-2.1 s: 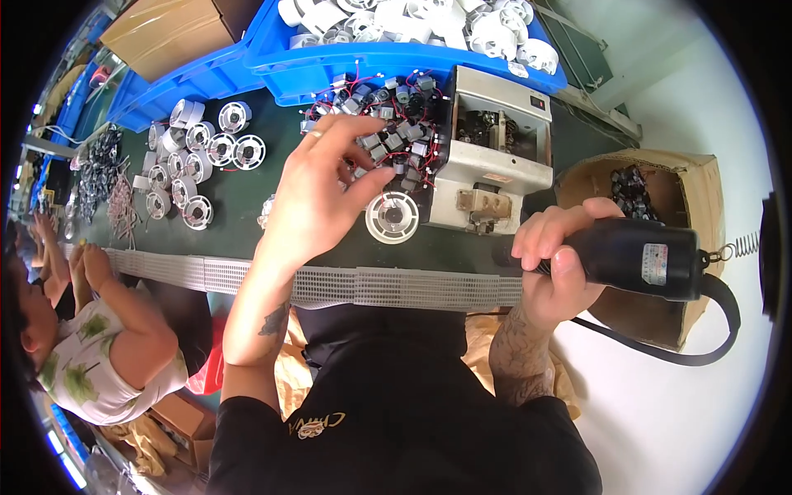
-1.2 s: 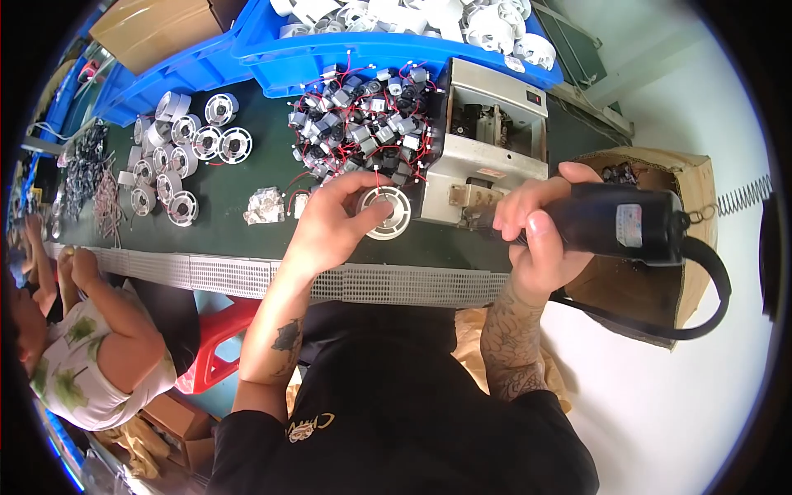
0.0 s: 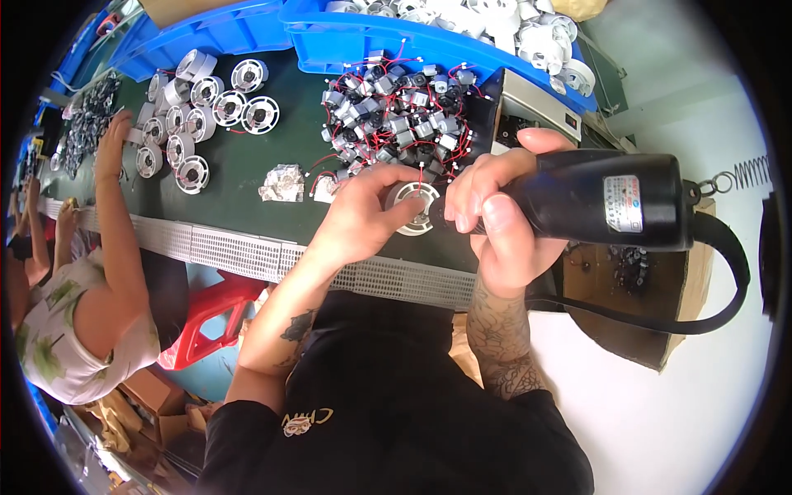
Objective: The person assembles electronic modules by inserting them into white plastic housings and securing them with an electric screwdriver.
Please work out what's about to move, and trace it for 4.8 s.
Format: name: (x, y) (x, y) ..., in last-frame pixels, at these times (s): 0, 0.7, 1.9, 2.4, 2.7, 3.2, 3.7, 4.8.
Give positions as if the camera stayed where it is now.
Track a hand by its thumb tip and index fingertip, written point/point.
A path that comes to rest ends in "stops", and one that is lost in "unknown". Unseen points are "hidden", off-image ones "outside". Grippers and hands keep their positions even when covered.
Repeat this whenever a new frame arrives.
black electric screwdriver: (582, 198) (608, 229) (600, 286) (597, 282) (601, 293) (606, 302) (615, 283) (612, 239)
round white plastic housing: (412, 208) (413, 206) (226, 66) stops
round white plastic housing: hidden hidden (378, 17) (417, 205) stops
left hand: (420, 204)/(418, 182) (416, 204)/(420, 186) (373, 48)/outside (415, 235)/(426, 171) (417, 248)/(406, 191) (455, 121)/(435, 114) (422, 200)/(418, 189) (416, 201)/(414, 181)
right hand: (481, 204)/(521, 126) (547, 233)/(574, 142) (540, 285)/(587, 229) (532, 285)/(578, 221) (535, 295)/(585, 236) (549, 308)/(589, 237) (556, 283)/(601, 219) (554, 236)/(584, 180)

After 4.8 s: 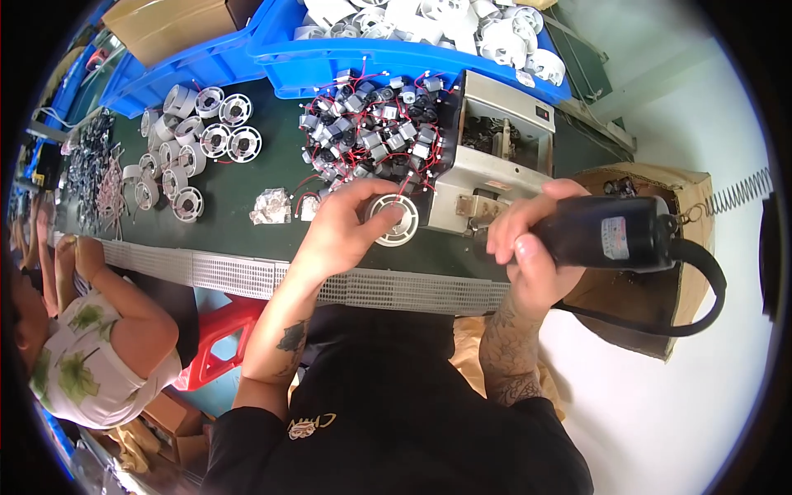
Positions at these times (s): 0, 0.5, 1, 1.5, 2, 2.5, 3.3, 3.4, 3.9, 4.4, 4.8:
black electric screwdriver: (588, 231) (547, 196) (539, 193) (526, 198) (600, 254) (564, 283) (576, 276) (569, 278) (578, 281) (586, 284) (596, 285)
round white plastic housing: (392, 219) (392, 221) (394, 221) (392, 222) (260, 128) (193, 113) stops
round white plastic housing: hidden hidden hidden hidden hidden outside (393, 208) (396, 213) (391, 220) stops
small motor with red wires: hidden hidden hidden hidden hidden hidden hidden hidden hidden (339, 128) (378, 204)
left hand: (397, 212)/(395, 193) (403, 215)/(402, 194) (404, 215)/(405, 193) (403, 216)/(403, 193) (286, 139)/(259, 112) outside (395, 248)/(414, 216) (406, 247)/(423, 220) (356, 133)/(344, 110) (366, 128)/(355, 121) (397, 205)/(383, 198)
right hand: (525, 235)/(553, 173) (456, 206)/(489, 127) (443, 203)/(485, 128) (429, 205)/(464, 136) (542, 264)/(582, 188) (479, 295)/(533, 219) (511, 288)/(549, 212) (495, 290)/(545, 212) unknown

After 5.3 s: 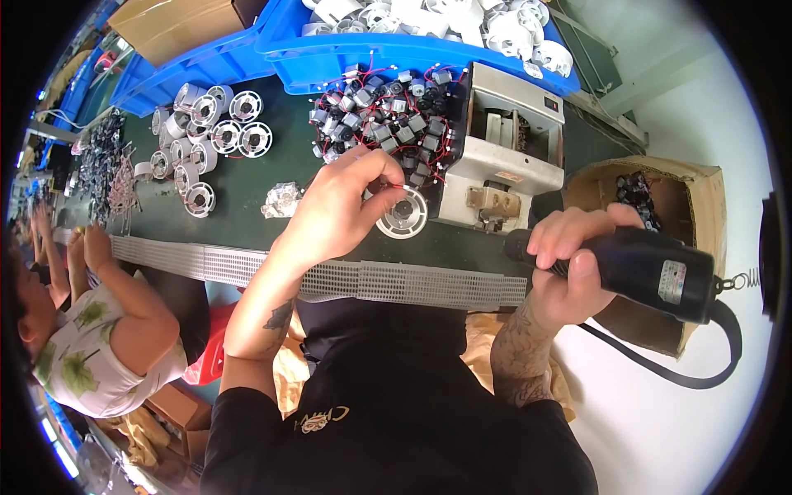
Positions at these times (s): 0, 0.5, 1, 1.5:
black electric screwdriver: (631, 264) (617, 229) (613, 239) (553, 181)
small motor with red wires: (381, 189) (400, 205) (405, 210) (405, 212)
left hand: (399, 195)/(396, 182) (399, 202)/(418, 178) (401, 212)/(401, 188) (405, 211)/(404, 191)
right hand: (577, 258)/(621, 198) (560, 209)/(599, 162) (543, 247)/(572, 150) (455, 197)/(482, 111)

